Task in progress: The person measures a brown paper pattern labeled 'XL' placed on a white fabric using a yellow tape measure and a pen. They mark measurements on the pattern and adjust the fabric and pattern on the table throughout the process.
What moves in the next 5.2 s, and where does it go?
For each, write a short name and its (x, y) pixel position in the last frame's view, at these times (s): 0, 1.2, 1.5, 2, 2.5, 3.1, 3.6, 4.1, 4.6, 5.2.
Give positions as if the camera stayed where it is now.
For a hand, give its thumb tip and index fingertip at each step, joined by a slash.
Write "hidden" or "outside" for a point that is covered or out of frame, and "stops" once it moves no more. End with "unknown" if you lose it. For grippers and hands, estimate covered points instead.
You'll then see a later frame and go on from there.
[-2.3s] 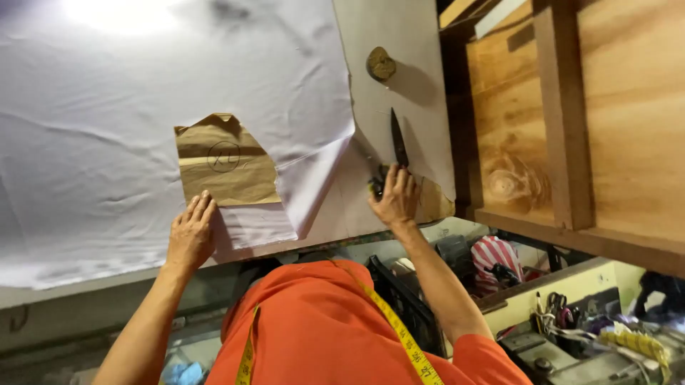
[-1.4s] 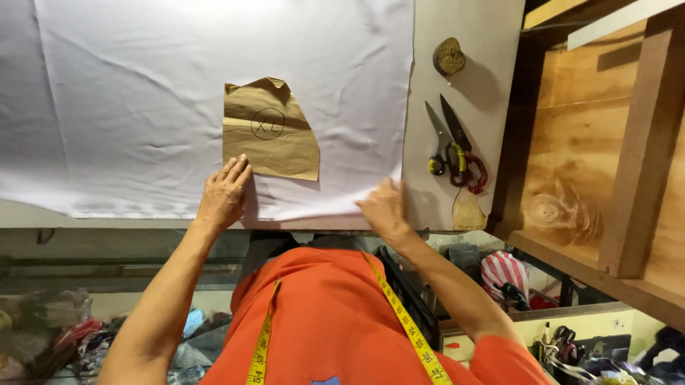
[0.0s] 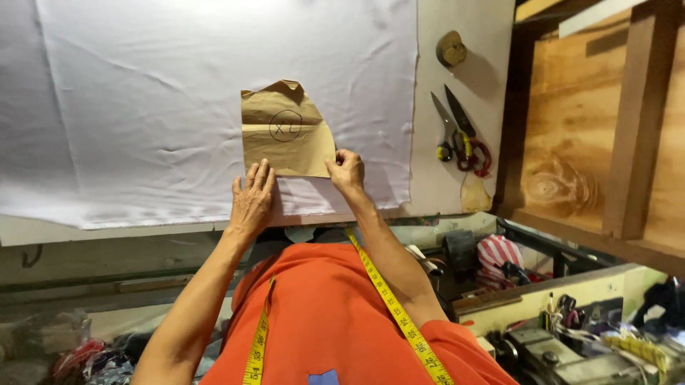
brown paper pattern marked XL: (286, 133) (349, 158) (355, 158) (360, 157) stops
white fabric sheet: (203, 107) (203, 107) (203, 107) (263, 122) (287, 119) (319, 131) stops
left hand: (266, 198)/(273, 171) (308, 217)/(319, 197) (315, 215)/(325, 195) (319, 216)/(329, 194) (320, 215)/(329, 194) (322, 214)/(330, 195) (327, 215)/(336, 194) (325, 215)/(335, 195) (314, 205)/(315, 199) (334, 193)/(329, 199)
right hand: (326, 162)/(329, 160) (389, 188)/(396, 181) (396, 189)/(403, 183) (401, 201)/(411, 201) (401, 200)/(403, 200) (410, 209)/(407, 194) (408, 212)/(404, 193) stops

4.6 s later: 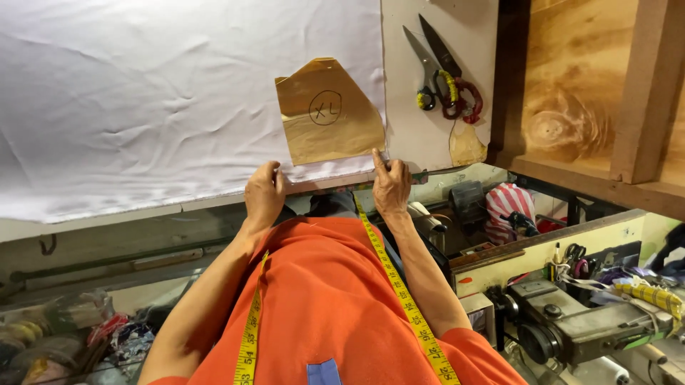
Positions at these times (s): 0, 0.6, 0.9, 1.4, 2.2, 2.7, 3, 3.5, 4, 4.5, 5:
yellow tape measure: (400, 291) (400, 291) (400, 291) (400, 291) (400, 291) (400, 291) (400, 291) (419, 272) (457, 223) (448, 237) (437, 232)
left hand: (278, 173)/(279, 166) (299, 158)/(296, 165) (298, 159)/(293, 163) (298, 159)/(292, 162) (295, 162)/(290, 166) (293, 164)/(286, 169) (293, 166)/(283, 163) (298, 176)/(304, 166) (349, 204)/(343, 203) (331, 206)/(332, 207) (339, 193)/(341, 194)
right hand: (385, 171)/(375, 150) (384, 171)/(373, 151) (384, 172)/(373, 152) (384, 173)/(374, 153) (385, 175)/(373, 154) (386, 176)/(373, 154) (383, 173)/(372, 154) (365, 218)/(384, 229) (417, 197)/(418, 196) (395, 211)/(396, 206) (389, 189)/(389, 191)

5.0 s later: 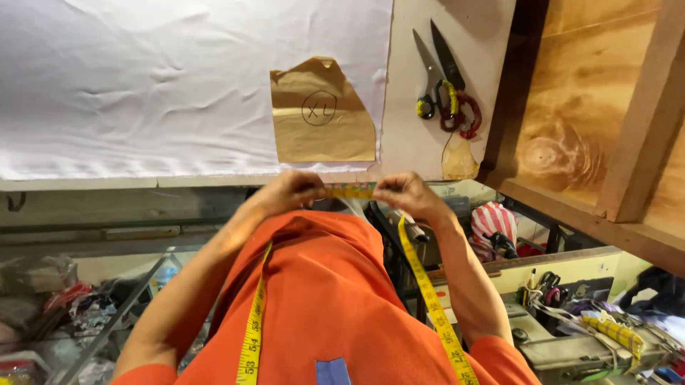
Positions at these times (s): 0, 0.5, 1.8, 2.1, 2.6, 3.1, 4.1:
yellow tape measure: (410, 251) (433, 214) (417, 196) (414, 193) (403, 191) stops
left hand: (322, 193)/(324, 194) (303, 161)/(301, 164) (291, 153)/(288, 157) (293, 153)/(290, 156) (290, 158)/(282, 158) (283, 175)/(291, 154) (288, 178)/(292, 151)
right hand: (372, 196)/(373, 198) (384, 165)/(383, 165) (376, 157)/(384, 158) stops

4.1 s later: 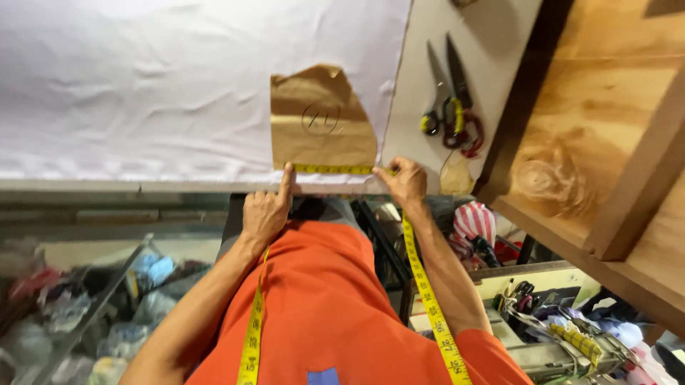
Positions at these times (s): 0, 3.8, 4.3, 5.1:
yellow tape measure: (409, 235) hidden hidden (404, 203)

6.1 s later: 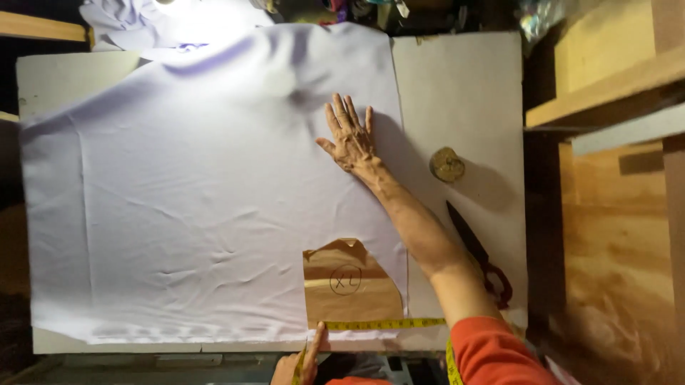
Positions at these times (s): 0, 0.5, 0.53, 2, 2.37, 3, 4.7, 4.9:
yellow tape measure: (412, 323) (408, 325) (406, 331) outside outside outside outside outside
left hand: (312, 359)/(320, 324) (315, 360)/(320, 323) (316, 360)/(319, 323) (308, 368)/(325, 331) (322, 376)/(329, 336) (323, 377)/(332, 338) (322, 319)/(323, 339) (309, 362)/(327, 328)
right hand: (315, 137)/(322, 101) (310, 139)/(318, 101) (325, 135)/(338, 99) outside outside outside outside outside

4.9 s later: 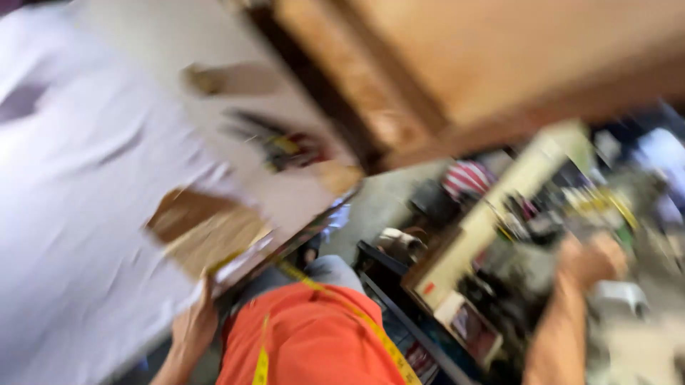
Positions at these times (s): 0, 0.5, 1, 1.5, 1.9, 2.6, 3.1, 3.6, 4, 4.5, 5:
yellow tape measure: (316, 286) (313, 270) (300, 279) (286, 304) (306, 269) (294, 267) (293, 266) (291, 266) stops
thin pen: hidden hidden hidden hidden (271, 223) (258, 218) stops
left hand: (208, 307)/(207, 271) (207, 304)/(204, 269) (213, 303)/(201, 277) (218, 303)/(198, 277) (223, 299)/(198, 277) (206, 303)/(193, 279) (206, 303)/(193, 276) (212, 298)/(196, 276) (213, 297)/(197, 278) (222, 293)/(201, 276) (219, 289)/(203, 275)
right hand: (576, 239)/(593, 246) (611, 246)/(609, 243) (539, 283)/(552, 282) (291, 248)/(298, 235) (274, 238)/(276, 233) (270, 232)/(278, 226) stops

